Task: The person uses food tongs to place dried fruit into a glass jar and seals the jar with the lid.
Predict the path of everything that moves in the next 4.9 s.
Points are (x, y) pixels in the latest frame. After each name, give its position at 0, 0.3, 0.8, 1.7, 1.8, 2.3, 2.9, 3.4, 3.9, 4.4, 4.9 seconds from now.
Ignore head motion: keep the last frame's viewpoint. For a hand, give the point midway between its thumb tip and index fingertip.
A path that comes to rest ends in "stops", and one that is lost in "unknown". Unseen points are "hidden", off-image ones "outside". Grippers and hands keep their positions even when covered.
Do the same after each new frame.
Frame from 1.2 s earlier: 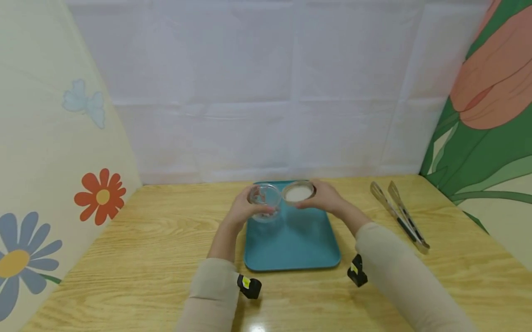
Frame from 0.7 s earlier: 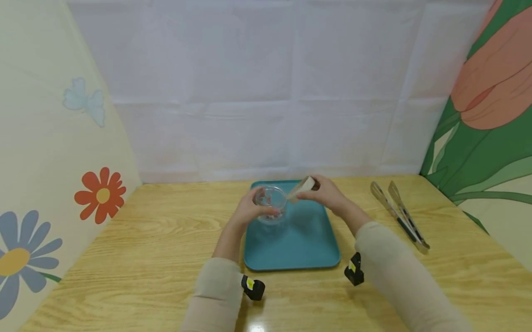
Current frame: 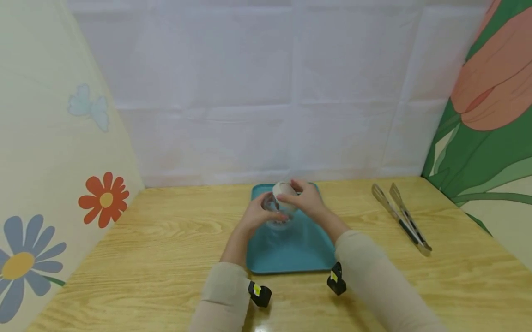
right hand: (275, 186) (267, 192) (268, 192) (271, 197) (271, 196) (273, 191) (277, 197) (275, 194) (277, 193) (279, 201) (276, 198)

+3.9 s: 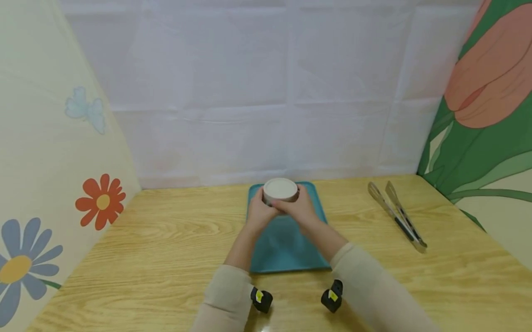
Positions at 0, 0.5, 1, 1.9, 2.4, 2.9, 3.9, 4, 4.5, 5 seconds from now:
clear jar: (279, 207) (284, 216) (283, 213) (282, 212) (281, 211) (282, 211) (243, 202) (236, 203) (217, 210) (210, 217)
white jar lid: (280, 191) (284, 200) (282, 196) (280, 188) (282, 195) (282, 195) (241, 188) (232, 189) (213, 197) (207, 205)
left hand: (270, 196) (275, 206) (274, 202) (265, 191) (273, 199) (274, 200) (235, 191) (227, 192) (207, 201) (199, 209)
right hand: (273, 192) (276, 200) (273, 197) (271, 190) (271, 194) (271, 195) (287, 181) (289, 182) (296, 192) unknown

